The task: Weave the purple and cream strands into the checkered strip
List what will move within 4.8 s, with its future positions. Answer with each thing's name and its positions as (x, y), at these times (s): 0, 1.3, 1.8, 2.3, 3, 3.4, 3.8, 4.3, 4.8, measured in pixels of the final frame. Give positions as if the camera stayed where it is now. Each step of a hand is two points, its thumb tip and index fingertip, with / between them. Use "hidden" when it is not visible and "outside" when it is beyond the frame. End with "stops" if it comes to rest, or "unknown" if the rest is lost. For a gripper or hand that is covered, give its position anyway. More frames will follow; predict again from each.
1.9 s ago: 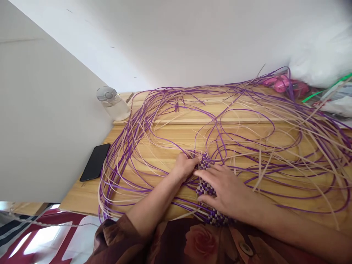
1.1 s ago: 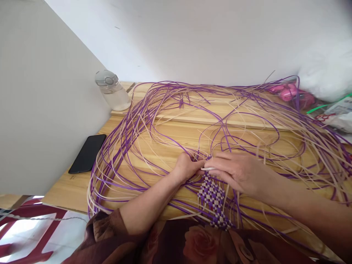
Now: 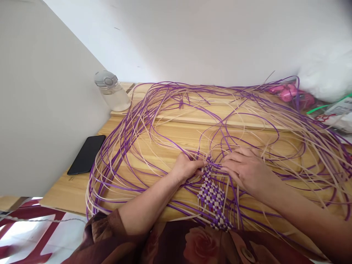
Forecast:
long purple strand: (221, 168) (208, 152) (203, 150) (198, 149) (187, 151) (185, 153) hidden hidden hidden
right hand: (222, 167)/(222, 169) (209, 135)/(206, 149) unknown

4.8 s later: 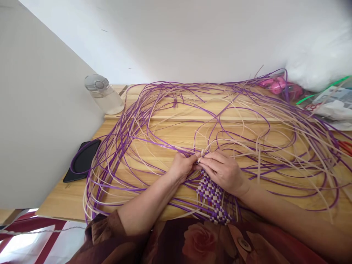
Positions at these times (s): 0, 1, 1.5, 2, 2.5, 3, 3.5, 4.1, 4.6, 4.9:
long cream strand: (200, 158) (203, 165) (213, 146) (220, 126) (210, 136) (210, 146) (210, 143) (210, 158) (205, 169) hidden
left hand: (207, 153)/(204, 154) (206, 156)/(201, 163) (206, 153)/(205, 155) (209, 155)/(205, 158) (204, 150)/(203, 152) (208, 153)/(206, 152) (210, 157)/(207, 155) (210, 158)/(207, 154) (211, 157)/(205, 161) (208, 158)/(204, 158)
right hand: (204, 165)/(199, 164) (201, 168)/(203, 175) (208, 151)/(209, 154) (226, 102)/(228, 110) (214, 146)/(205, 145) (212, 150)/(215, 153) (214, 141)/(214, 143) (207, 156)/(201, 156) (206, 163)/(198, 144) (200, 152)/(195, 154)

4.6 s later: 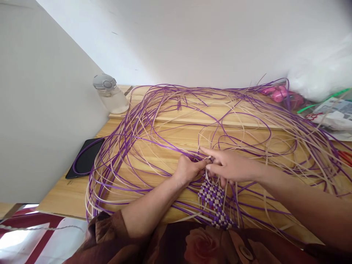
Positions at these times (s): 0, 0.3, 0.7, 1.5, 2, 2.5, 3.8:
right hand: (209, 166)/(201, 147) (202, 155)/(197, 156) (206, 147)/(209, 150) (207, 146)/(197, 142) (208, 151)/(202, 155) (214, 160)/(214, 163) (211, 165)/(216, 171)

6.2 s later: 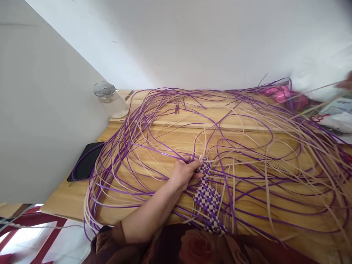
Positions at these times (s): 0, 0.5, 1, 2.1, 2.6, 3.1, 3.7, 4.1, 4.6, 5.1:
long cream strand: hidden (212, 165) (206, 157) hidden hidden (198, 155) (200, 156) (186, 155) hidden hidden

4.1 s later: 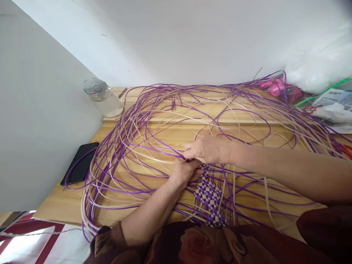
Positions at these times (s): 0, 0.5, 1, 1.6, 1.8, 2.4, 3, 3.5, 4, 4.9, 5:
long cream strand: hidden hidden (200, 159) (202, 166) (203, 169) (205, 150) (211, 133) (210, 147) (210, 143) (204, 166) hidden
left hand: (207, 160)/(201, 155) (202, 156)/(198, 155) (203, 154)/(199, 158) (204, 154)/(198, 159) (205, 156)/(202, 159) (205, 155)/(203, 155) (203, 153)/(200, 157) (207, 157)/(203, 156) (208, 158)/(203, 156) (209, 158)/(204, 161) (209, 158)/(203, 160)
right hand: (194, 157)/(195, 163) (193, 150)/(195, 154) (203, 162)/(202, 165) (205, 172)/(205, 175) (204, 168)/(203, 172) (204, 149)/(207, 156) (219, 114)/(221, 124) (217, 146)/(214, 146) (217, 138)/(211, 137) (206, 162)/(196, 151) (205, 150)/(199, 149)

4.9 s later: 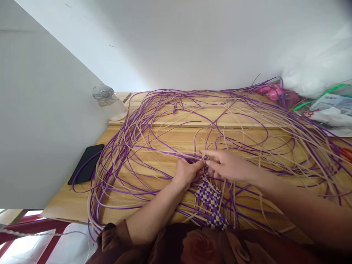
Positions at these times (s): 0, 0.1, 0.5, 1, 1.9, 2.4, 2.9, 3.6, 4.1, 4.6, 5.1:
right hand: (206, 164)/(197, 153) (206, 152)/(200, 151) (199, 152)/(201, 154) (202, 159)/(205, 159) (210, 150)/(205, 151) (214, 162)/(213, 164) (206, 158)/(212, 166) (205, 158)/(208, 165) (209, 165)/(216, 171) (244, 155)/(239, 142) (202, 153)/(207, 156)

